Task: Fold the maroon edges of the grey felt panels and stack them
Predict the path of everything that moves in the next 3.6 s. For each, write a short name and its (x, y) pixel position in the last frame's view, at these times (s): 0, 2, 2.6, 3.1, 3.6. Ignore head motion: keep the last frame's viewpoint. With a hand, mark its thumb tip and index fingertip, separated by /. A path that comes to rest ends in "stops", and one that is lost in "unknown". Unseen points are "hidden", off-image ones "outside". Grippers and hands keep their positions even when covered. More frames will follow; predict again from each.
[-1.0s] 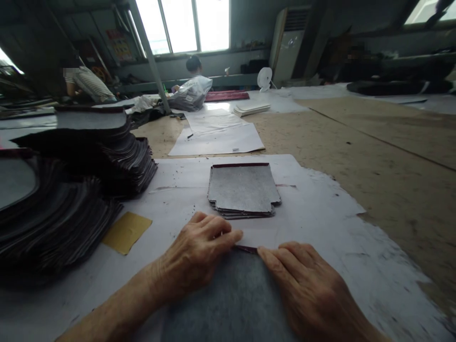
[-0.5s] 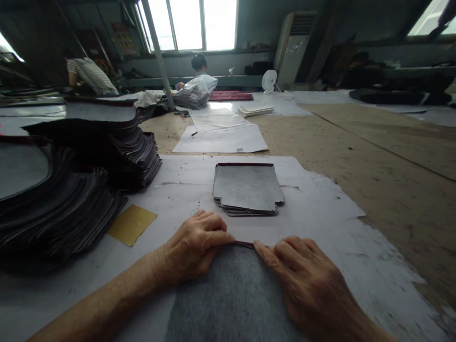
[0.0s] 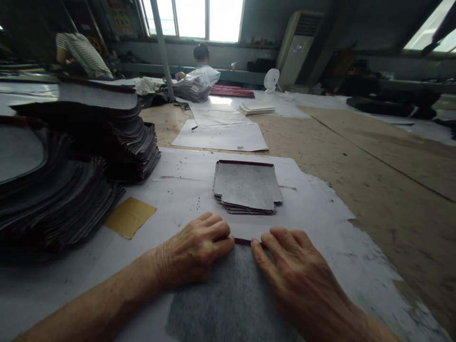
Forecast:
grey felt panel with maroon edge: (224, 293) (204, 279) (202, 283) (216, 292) (207, 289)
left hand: (220, 247)/(234, 248) (191, 245)/(208, 240) (192, 243)/(202, 246) (189, 274)/(202, 267) (188, 283)/(200, 264)
right hand: (270, 253)/(252, 248) (228, 252)/(209, 244) (223, 246)/(210, 236) (217, 245)/(199, 235) (216, 243)/(192, 236)

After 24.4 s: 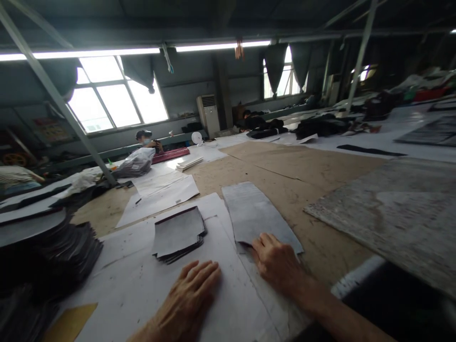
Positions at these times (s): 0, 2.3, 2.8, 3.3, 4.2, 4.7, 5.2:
grey felt panel with maroon edge: (266, 231) outside outside outside outside outside outside
left hand: (209, 296)/(223, 273) (174, 304)/(179, 289) (176, 294)/(187, 291) (176, 301)/(191, 288) (175, 307)/(190, 290) (156, 312)/(175, 296) (158, 311)/(175, 301)

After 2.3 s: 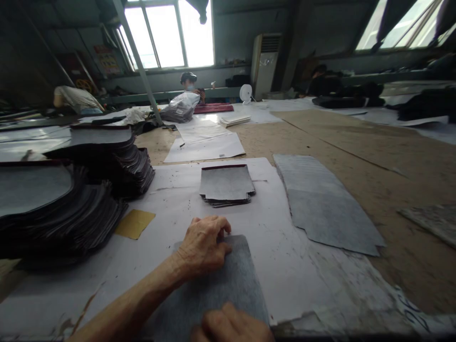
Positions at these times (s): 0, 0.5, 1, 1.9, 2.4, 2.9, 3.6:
grey felt panel with maroon edge: (217, 283) (223, 280) (224, 278) (227, 279) (220, 281) (215, 279) (204, 278)
left hand: (224, 246)/(230, 235) (230, 239)/(241, 241) (230, 245)/(246, 240) (230, 249)/(244, 241) (212, 246)/(229, 240) (214, 246)/(228, 244) (192, 245)/(208, 243)

